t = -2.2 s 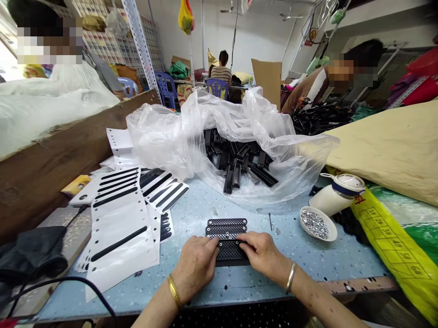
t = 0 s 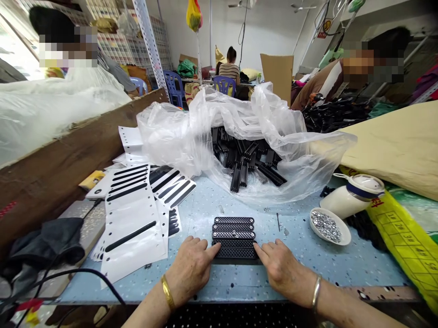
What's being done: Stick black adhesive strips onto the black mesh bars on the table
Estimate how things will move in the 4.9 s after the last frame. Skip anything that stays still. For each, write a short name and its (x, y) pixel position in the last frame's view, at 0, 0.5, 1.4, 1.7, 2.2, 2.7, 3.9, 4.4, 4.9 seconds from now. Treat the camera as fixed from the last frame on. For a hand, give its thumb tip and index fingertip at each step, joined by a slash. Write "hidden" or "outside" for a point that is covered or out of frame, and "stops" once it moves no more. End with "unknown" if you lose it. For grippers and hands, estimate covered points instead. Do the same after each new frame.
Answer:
left hand: (204, 256)/(219, 247) (195, 259)/(214, 245) (196, 255)/(215, 250) (202, 248)/(218, 250) (210, 239)/(209, 246) (216, 240)/(211, 249) (213, 244)/(217, 248) (206, 256)/(217, 244) (208, 252)/(216, 249)
right hand: (271, 264)/(253, 247) (270, 265)/(252, 248) (272, 266)/(251, 248) (272, 265)/(252, 249) (271, 261)/(253, 250) (268, 257)/(252, 251) (266, 255)/(252, 249) (267, 256)/(252, 248) (261, 249)/(252, 248)

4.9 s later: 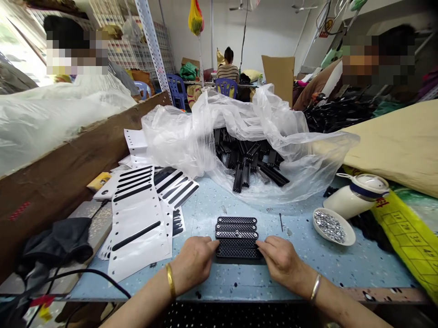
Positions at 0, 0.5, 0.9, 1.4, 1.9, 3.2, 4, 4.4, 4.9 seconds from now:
left hand: (211, 251)/(219, 248) (235, 235)/(233, 240) (231, 250)/(230, 259) (223, 260)/(238, 250) (217, 259)/(228, 248) (214, 264)/(229, 249) (215, 264)/(230, 249) (212, 265)/(228, 250) (208, 266)/(223, 252)
right hand: (264, 248)/(255, 247) (245, 236)/(243, 243) (255, 250)/(254, 260) (257, 255)/(249, 251) (262, 259)/(252, 254) (275, 270)/(256, 254) (280, 271)/(260, 252) stops

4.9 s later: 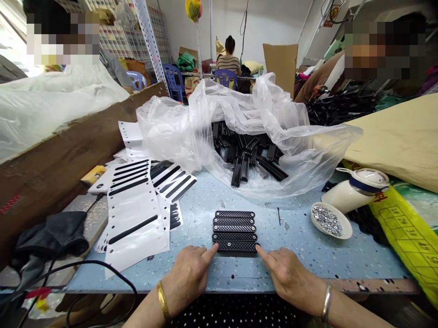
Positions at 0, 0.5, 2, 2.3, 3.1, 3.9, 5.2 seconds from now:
white backing sheet with a few black strips: (132, 211) (132, 211) (132, 211) (131, 221) (155, 263) (157, 265) (127, 182)
left hand: (205, 260)/(220, 246) (200, 256)/(220, 249) (163, 243)/(160, 225) (159, 274)/(157, 250) outside/(154, 323) (139, 323)/(155, 302) (92, 174)/(88, 175)
right hand: (277, 266)/(256, 248) (269, 262)/(255, 248) unknown

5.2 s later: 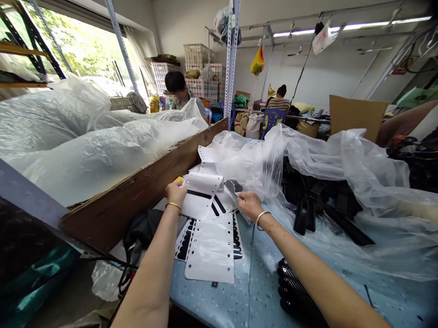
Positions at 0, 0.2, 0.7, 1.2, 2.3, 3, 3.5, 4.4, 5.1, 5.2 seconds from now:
white backing sheet with a few black strips: (200, 193) (203, 203) (202, 193) (198, 195) stops
white backing sheet with many black strips: (229, 196) (240, 206) (254, 238) (267, 227) (268, 162) (243, 243) (237, 265) (241, 264) (238, 261) (238, 260)
black adhesive strip: hidden hidden hidden hidden hidden (243, 292) outside outside outside outside
left hand: (187, 182)/(184, 182) (195, 193)/(191, 182) (222, 203)/(217, 199) unknown
right hand: (239, 199)/(238, 204) (251, 191)/(247, 199) (280, 216)/(266, 215) (298, 180)/(283, 178) (327, 207)/(315, 186) outside/(242, 325) unknown

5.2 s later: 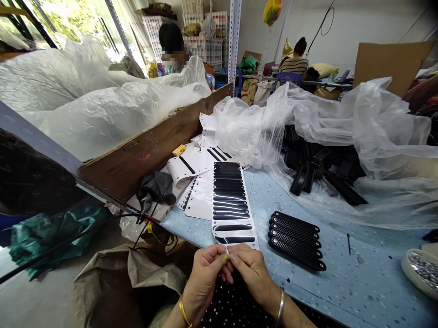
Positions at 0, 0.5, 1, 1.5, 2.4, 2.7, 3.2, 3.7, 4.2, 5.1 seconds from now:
black adhesive strip: (234, 254) (235, 253) (234, 263) (241, 257) (296, 276) (304, 274) (312, 276) (318, 273) (320, 259) (293, 255)
left hand: (232, 252)/(232, 261) (229, 254)/(229, 260) (220, 259)/(220, 263) (222, 259)/(222, 262) (270, 278)/(266, 294) (293, 262)/(285, 274) (296, 259)/(290, 270) (288, 253)/(282, 256) (275, 243)/(276, 239) (272, 249)/(279, 239)
right hand: (231, 254)/(232, 277) (232, 250)/(232, 271) (224, 266)/(226, 255) (237, 243)/(233, 250) (292, 276)/(281, 266) (304, 282)/(305, 263) (328, 289)/(324, 276) (335, 286)/(326, 278) (332, 268)/(326, 262) (313, 264)/(308, 257)

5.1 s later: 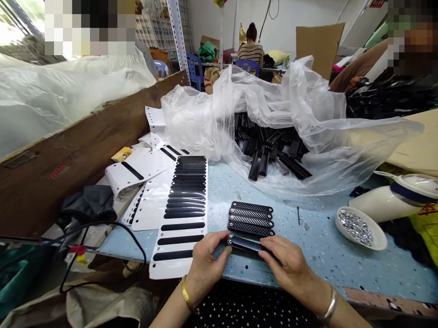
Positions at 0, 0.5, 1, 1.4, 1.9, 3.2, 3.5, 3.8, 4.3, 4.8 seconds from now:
black adhesive strip: (246, 247) (244, 244) (243, 245) (244, 245) (242, 244) (246, 244) (252, 244) (252, 244) (259, 244) (257, 244)
black mesh bar: (248, 247) (245, 247) (244, 248) (245, 248) (242, 247) (246, 247) (252, 247) (252, 246) (258, 246) (256, 247)
left hand: (226, 246)/(231, 235) (228, 245)/(232, 239) (228, 246)/(232, 240) (228, 247)/(233, 238) (228, 245)/(232, 239) (230, 245)/(236, 244) (230, 246)/(235, 242) (232, 247)/(235, 231) (264, 251)/(270, 244) unknown
right hand: (263, 251)/(258, 246) (263, 252)/(256, 247) (261, 251)/(254, 249) (260, 250)/(254, 248) (261, 249)/(254, 248) (261, 252)/(254, 241) (280, 257)/(279, 243) (281, 263)/(279, 245) (275, 259)/(272, 241) (276, 257)/(271, 246)

